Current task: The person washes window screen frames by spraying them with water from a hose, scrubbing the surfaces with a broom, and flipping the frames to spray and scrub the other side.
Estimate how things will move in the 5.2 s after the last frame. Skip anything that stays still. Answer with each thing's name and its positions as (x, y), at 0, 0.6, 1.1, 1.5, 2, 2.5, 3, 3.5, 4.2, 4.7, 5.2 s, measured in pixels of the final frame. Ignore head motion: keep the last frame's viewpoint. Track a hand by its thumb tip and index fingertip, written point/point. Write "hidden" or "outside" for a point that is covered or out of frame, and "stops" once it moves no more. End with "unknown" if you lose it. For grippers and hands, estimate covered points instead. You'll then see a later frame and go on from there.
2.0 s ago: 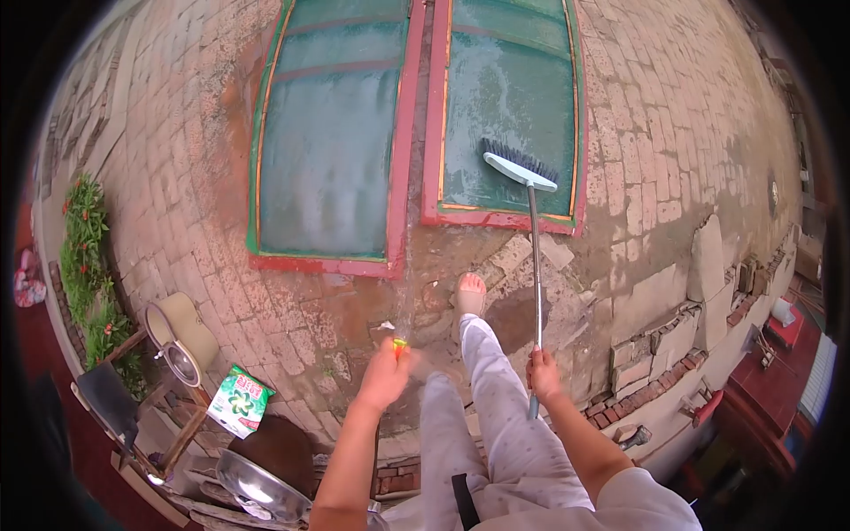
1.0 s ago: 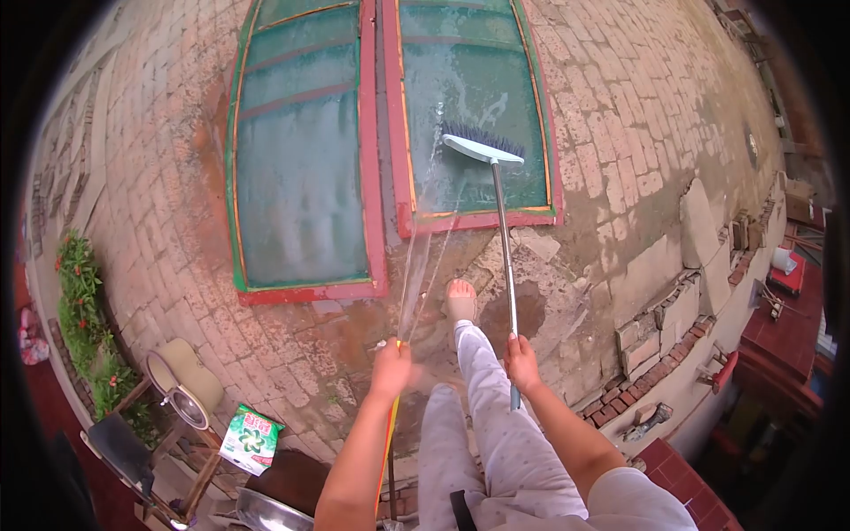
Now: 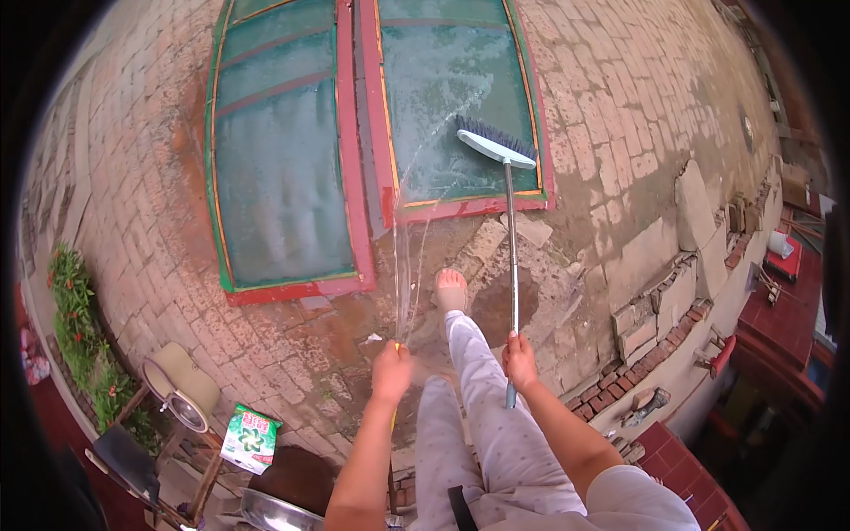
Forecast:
light blue broom with metal handle: (511, 223) (516, 243) (497, 244) (458, 147) (487, 232) (498, 128) (526, 242) (538, 197) (483, 87) (503, 222) (535, 209)
yellow hose with red stripe: (393, 414) (428, 358) (398, 423) (396, 414) (401, 352) (397, 421) (394, 426) (400, 425) (379, 432) (394, 352) (425, 356)
left hand: (404, 345)/(403, 348) (426, 358)/(422, 360) (408, 353)/(405, 359) (404, 345)/(404, 349) (409, 347)/(409, 351) (409, 346)/(411, 349) (409, 349)/(411, 354) (413, 351)/(413, 353) (383, 348)/(386, 353) (401, 348)/(398, 356) (432, 353)/(427, 355)
right hand: (514, 333)/(507, 347) (518, 349)/(510, 361) (513, 343)/(512, 354) (483, 228)/(485, 237) (513, 333)/(514, 343) (523, 191)/(521, 207) (549, 342)/(546, 355) (557, 316)/(555, 331) (514, 160)/(510, 180) (571, 313)/(572, 332) (558, 292)/(559, 309)

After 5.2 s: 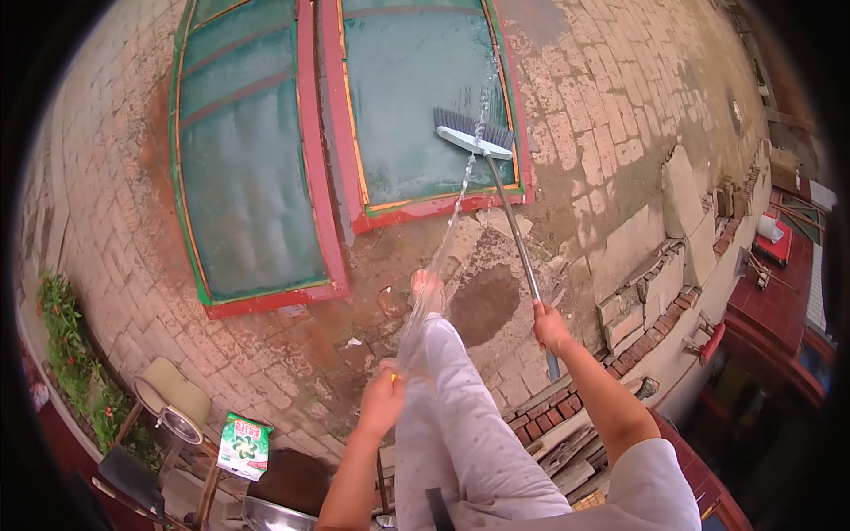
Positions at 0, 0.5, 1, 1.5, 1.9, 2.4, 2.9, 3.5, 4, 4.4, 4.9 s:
light blue broom with metal handle: (509, 212) (502, 236) (496, 263) (477, 182) (482, 232) (460, 94) (491, 248) (397, 240) (351, 223) (348, 234) (296, 300)
yellow hose with red stripe: (394, 378) (395, 375) (398, 379) (378, 466) (385, 376) (364, 377) (340, 381) (311, 436) outside outside (287, 440)
left hand: (400, 375)/(397, 376) (400, 375)/(397, 380) (403, 379)/(398, 381) (401, 372)/(398, 375) (391, 371)/(390, 375) (369, 374)/(371, 380) (344, 378)/(344, 385) (295, 381)/(299, 385) (292, 383)/(297, 386) (281, 389)/(287, 389) (254, 391)/(263, 394)
right hand: (534, 301)/(536, 319) (516, 325)/(513, 342) (504, 366)/(498, 382) (486, 264)/(482, 281) (483, 330)/(479, 344) (469, 138)/(468, 160) (570, 337)/(579, 343) (503, 346)/(517, 351) (450, 291)/(471, 285) (454, 302)/(474, 298) (394, 366)/(412, 363)

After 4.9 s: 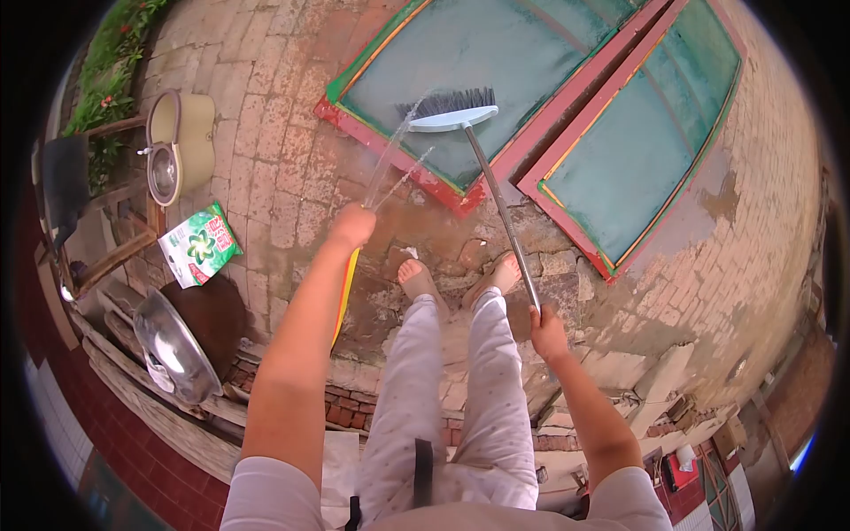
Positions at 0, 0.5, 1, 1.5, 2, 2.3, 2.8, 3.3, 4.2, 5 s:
light blue broom with metal handle: (495, 192) (419, 122) (455, 156) (454, 106) (576, 10) (471, 54) outside (443, 50) (365, 136) (490, 274)
yellow hose with red stripe: (347, 292) (315, 300) (331, 275) (351, 256) (367, 264) (345, 257) (335, 273) (316, 286) (308, 304) (351, 283)
left hand: (368, 216)/(369, 227) (334, 198)/(337, 207) (358, 187)/(359, 197) (382, 175)/(382, 187) (391, 181)/(392, 193) (360, 171)/(365, 184) (344, 190)/(346, 201) (309, 211)/(319, 223) (298, 237)/(309, 246) (369, 234)/(369, 239)
right hand: (533, 313)/(539, 321) (440, 231)/(449, 243) (434, 261)/(432, 275) (484, 208)/(484, 224) (575, 49)/(573, 67) (515, 129)/(520, 143) (564, 33)/(578, 58) (529, 106)/(550, 123) (428, 213)/(457, 219) (528, 378)/(535, 385)

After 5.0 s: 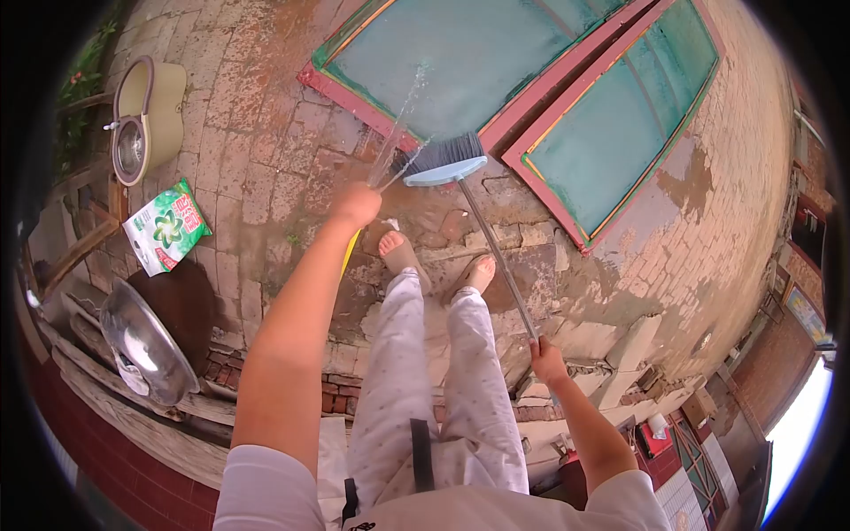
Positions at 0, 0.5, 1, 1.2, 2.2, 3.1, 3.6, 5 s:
light blue broom with metal handle: (489, 239) (548, 219) (544, 223) (552, 226) (587, 67) (564, 4) (573, 5) outside
yellow hose with red stripe: (351, 250) (393, 264) (407, 299) (424, 301) (419, 249) (428, 219) (420, 156) (415, 156)
left hand: (372, 196)/(369, 203) (434, 203)/(425, 210) (468, 198)/(462, 207) (481, 206)/(475, 216) (454, 155)/(451, 167) (430, 142)/(431, 159) (431, 155)/(430, 167) (428, 152)/(423, 166)
right hand: (532, 340)/(538, 347) (552, 319)/(549, 332) (541, 330)/(534, 345) (545, 327)/(536, 343) (581, 118)/(573, 135) (577, 53)/(567, 71) (555, 38)/(546, 52) (612, 15)/(611, 25)

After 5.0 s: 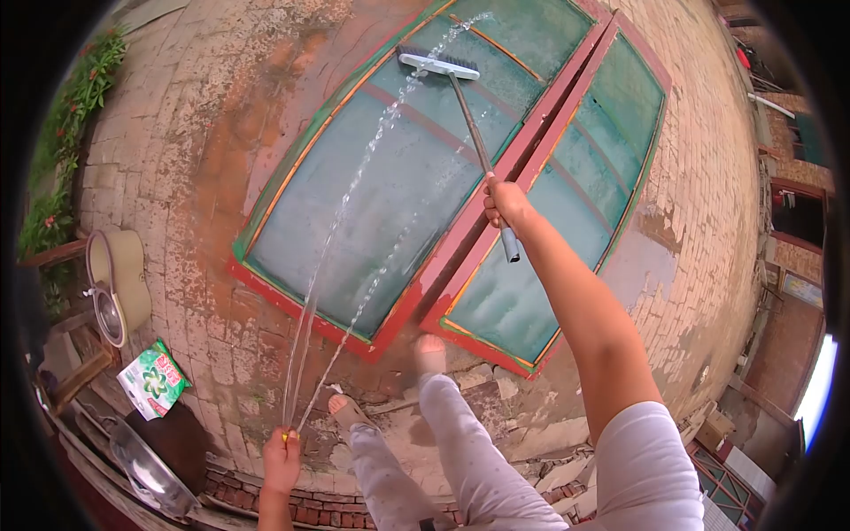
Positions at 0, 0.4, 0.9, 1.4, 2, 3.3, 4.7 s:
light blue broom with metal handle: (473, 129) (439, 169) (584, 288) (502, 396) (565, 385) (597, 267) (276, 463)
yellow hose with red stripe: (286, 437) (292, 425) (304, 504) outside (370, 530) (383, 478) (269, 509)
left hand: (293, 434)/(294, 440) (298, 422)/(299, 430) (324, 443)/(321, 449) (365, 465)/(358, 465) (399, 483)/(397, 485) (392, 475)/(386, 476) outside
right hand: (489, 177)/(488, 193) (449, 232)/(449, 247) (568, 359)/(557, 375) (491, 465)/(481, 472) (525, 454)/(511, 464) (598, 296)/(589, 303) (284, 477)/(285, 465)

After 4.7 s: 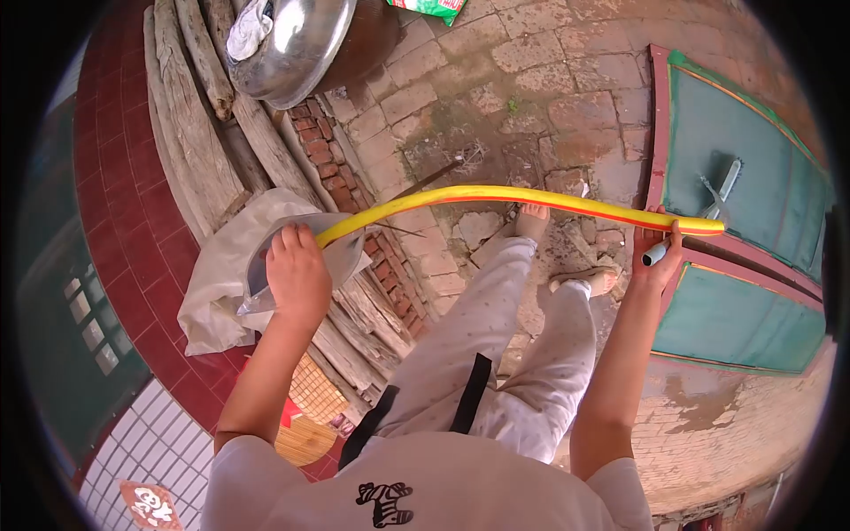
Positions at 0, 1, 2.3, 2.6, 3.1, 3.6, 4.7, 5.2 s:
light blue broom with metal handle: (704, 215) (705, 216) (761, 295) (759, 295) (730, 280) (728, 252) (732, 252) (805, 364)
yellow hose with red stripe: (491, 194) (521, 195) (660, 190) (618, 152) (674, 190) (576, 125) (505, 159) (505, 159)
red-framed green window screen: (737, 166) (737, 166) (737, 166) (737, 166) (737, 166) (737, 166) (705, 158) (770, 174)
left hand: (309, 249)/(303, 226) (293, 263)/(281, 250) (626, 192)/(616, 190) (585, 157)/(585, 151) (654, 196)/(641, 190) (565, 138)/(556, 127) (672, 204)/(654, 204) (709, 217)/(687, 214)
right hand: (676, 224)/(669, 213) (676, 230)/(670, 221) (681, 309)/(689, 299) (668, 321)/(676, 313) (651, 312)/(657, 303) (673, 276)/(675, 272) (684, 286)/(686, 301) (772, 326)/(776, 319)

